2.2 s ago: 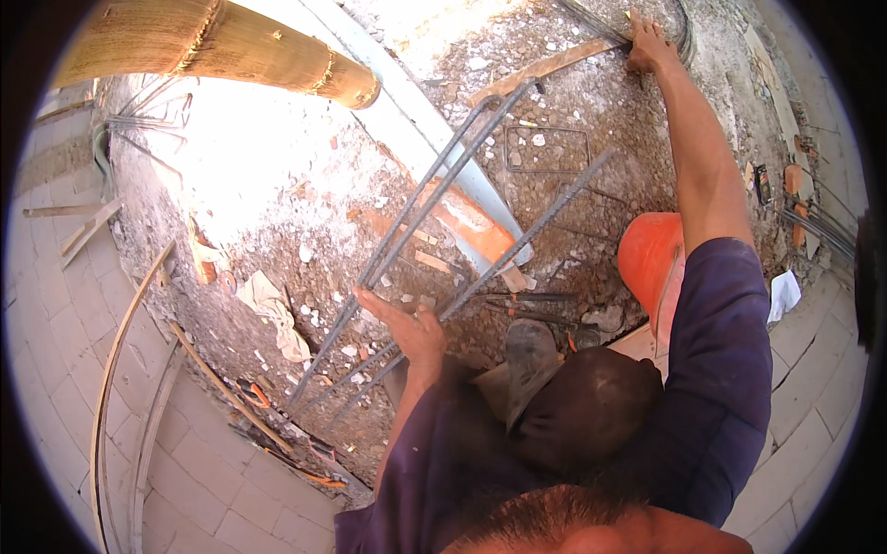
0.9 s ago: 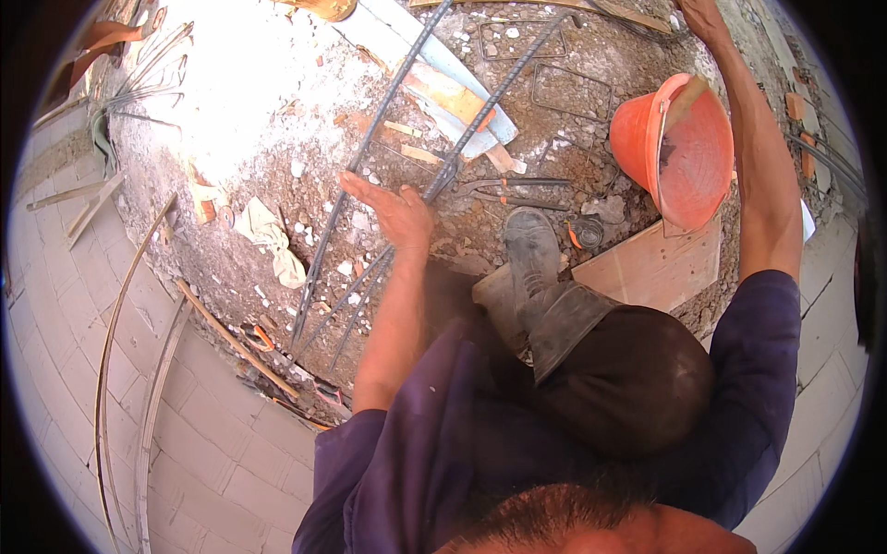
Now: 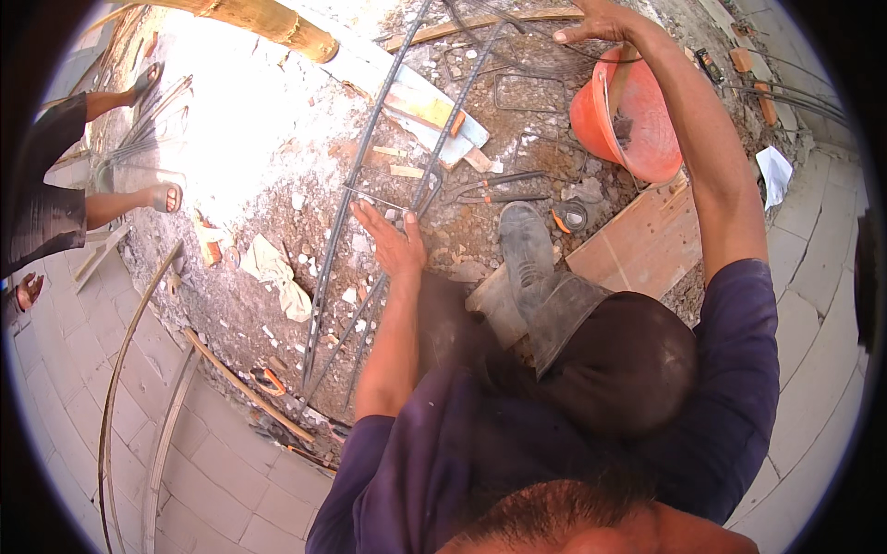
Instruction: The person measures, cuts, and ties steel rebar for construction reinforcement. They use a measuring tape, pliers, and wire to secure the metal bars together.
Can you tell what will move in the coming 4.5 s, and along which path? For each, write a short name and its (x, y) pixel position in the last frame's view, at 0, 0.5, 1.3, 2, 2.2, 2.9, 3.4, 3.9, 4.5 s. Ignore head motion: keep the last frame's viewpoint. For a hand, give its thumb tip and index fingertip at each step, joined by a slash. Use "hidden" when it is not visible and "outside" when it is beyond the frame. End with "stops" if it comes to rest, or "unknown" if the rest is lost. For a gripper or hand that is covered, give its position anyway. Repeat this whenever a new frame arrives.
bundle of black tie wire: (582, 50) outside (534, 43) outside outside hidden (326, 423) (287, 430) (253, 359)
hooked steel rebar frame: (384, 201) (405, 198) (397, 164) (380, 193) stops
left hand: (410, 212)/(360, 199) (421, 210)/(378, 193) (361, 133)/(275, 111) (451, 233)/(427, 175) (463, 300)/(451, 266) (468, 279)/(442, 231) (482, 499)/(471, 428) (312, 471)/(271, 439) (311, 435)/(286, 394)
right hand: (566, 42)/(573, 29) outside (540, 84)/(534, 53) outside outside unknown

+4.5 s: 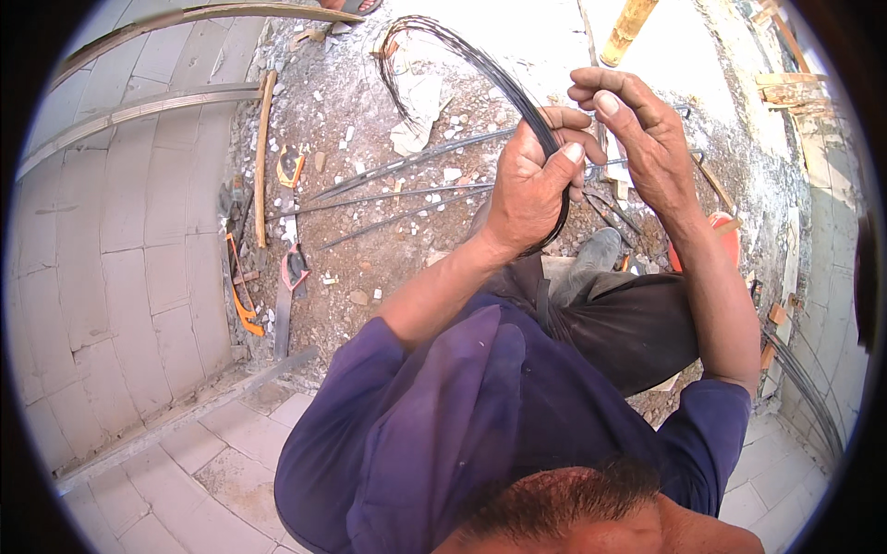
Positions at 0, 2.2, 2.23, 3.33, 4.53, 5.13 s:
bundle of black tie wire: (516, 94) (378, 263) stops
thin tie wire strands: hidden (751, 173) (747, 172) (575, 179) (615, 182) (620, 188)
left hand: (579, 146)/(578, 121) (372, 290)/(360, 284) (383, 280)/(372, 272) (553, 190)/(558, 191) (600, 180)/(600, 184) (604, 182)/(603, 188)
right hand: (599, 97)/(579, 77) (790, 125)/(782, 110) (786, 128)/(779, 111) (599, 191)/(593, 178) (635, 184)/(630, 179) (658, 190)/(638, 184)

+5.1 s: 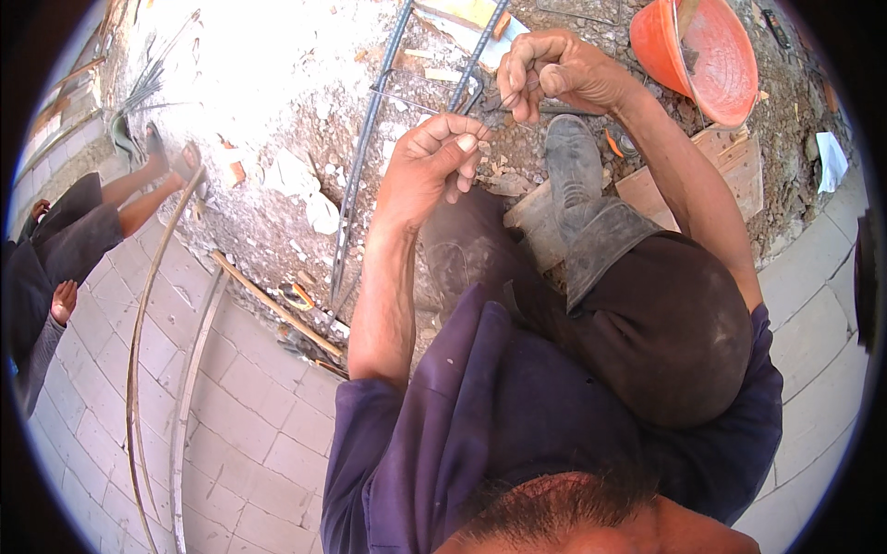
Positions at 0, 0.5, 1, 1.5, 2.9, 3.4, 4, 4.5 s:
thin tie wire strands: (496, 127) (491, 98) (504, 110) (203, 135) (345, 226) (413, 242) (501, 104) (525, 132)
rectangular steel stirrup: (573, 6) (573, 6) (573, 6) (573, 6) (573, 6) (559, 28) (528, 49) (422, 169)
left hand: (474, 136)/(483, 137) (478, 118)/(494, 115) (477, 118)/(491, 115) (169, 152)/(170, 147) (317, 231)/(321, 230) (376, 237)/(380, 231) (496, 102)/(498, 96) (535, 127)/(526, 109)
right hand: (544, 85)/(516, 90) (507, 40)/(493, 39) (507, 74)/(492, 63) (512, 141)/(487, 126) (609, 42)/(593, 16) (612, 39)/(608, 27) (625, 30)/(608, 19) (542, 109)/(522, 91)

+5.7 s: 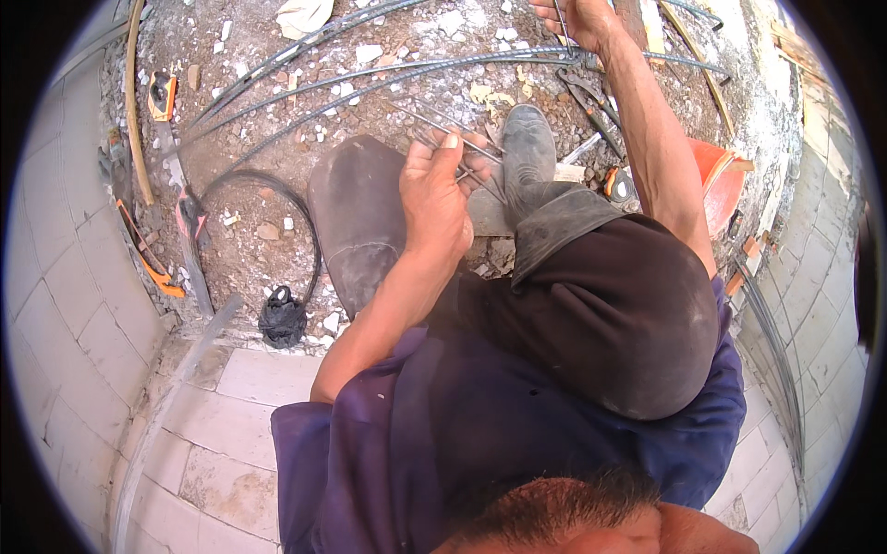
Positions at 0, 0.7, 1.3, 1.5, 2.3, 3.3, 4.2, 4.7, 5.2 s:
thin tie wire strands: (437, 132) (368, 157) (432, 143) (435, 143) hidden hidden hidden (333, 100) (366, 60)
rectangular steel stirrup: (455, 150) (387, 168) (442, 148) (446, 145) (461, 122) stops
hooked steel rebar frame: (464, 35) (466, 28) (457, 31) (446, 23) stops
left hand: (450, 135)/(453, 135) (378, 153)/(380, 150) (448, 139)/(442, 137) (454, 138)/(448, 136) (435, 108)/(422, 107) (360, 102)/(343, 88) (347, 107)/(335, 92) (343, 110)/(331, 93) (371, 96)/(361, 57)
right hand: outside outside outside (545, 22)/(545, 12) (507, 119)/(505, 100) (617, 138)/(624, 143) (658, 74)/(645, 68) unknown

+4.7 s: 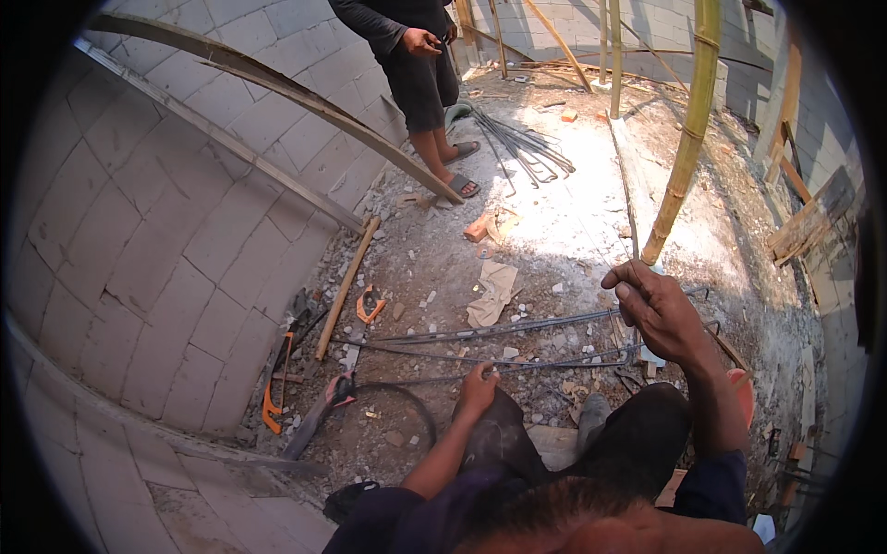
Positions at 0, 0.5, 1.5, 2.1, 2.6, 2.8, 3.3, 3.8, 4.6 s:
thin tie wire strands: (491, 367) (536, 332) (473, 325) (560, 340) (583, 303) (592, 288) (604, 352) (607, 353) (611, 358)
left hand: (495, 374)/(490, 364) (535, 346)/(532, 333) (465, 317)/(469, 320) (568, 349)/(574, 355) (585, 268)/(591, 268) (582, 283)/(584, 283) (601, 343)/(601, 348) (600, 347)/(605, 336) (609, 362)/(612, 355)
right hand: (616, 291)/(610, 287) (551, 342)/(553, 335) (592, 352)/(589, 345) (553, 323)/(548, 322) (604, 289)/(592, 269) (622, 311)/(609, 297) (616, 368)/(607, 361) (630, 366)/(627, 361) (614, 356)/(615, 357)

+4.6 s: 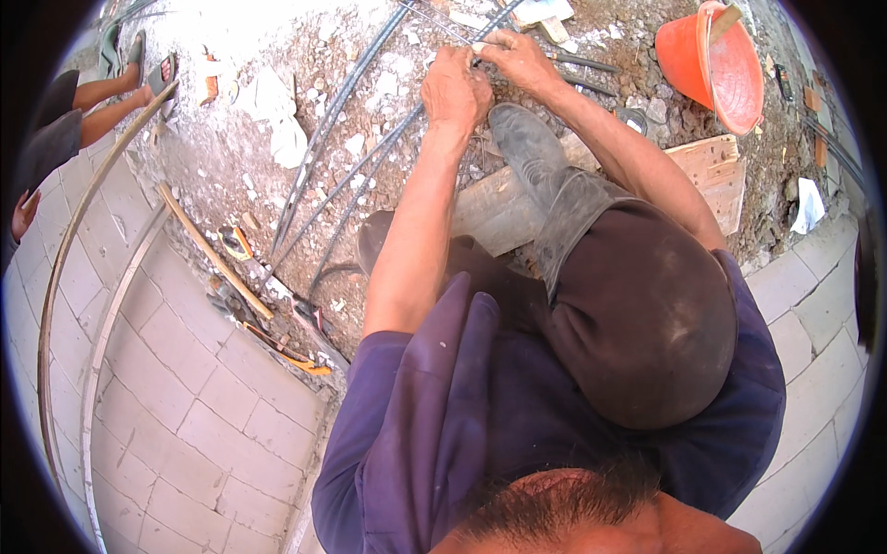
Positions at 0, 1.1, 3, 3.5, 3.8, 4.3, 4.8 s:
thin tie wire strands: (475, 55) (481, 63) (488, 46) stops
long-handled pliers: (575, 71) (575, 71) (575, 71) (542, 97) (545, 101) (543, 79) (543, 69)
left hand: (476, 66)/(473, 52) (475, 45)/(473, 53) (485, 45)/(484, 48) (480, 39)/(480, 54) stops
right hand: (477, 50)/(482, 43) (496, 73)/(491, 70) (590, 73)/(556, 42) (549, 79)/(544, 100) (538, 119)/(531, 114) (556, 92)/(568, 87) (570, 87)/(577, 49)

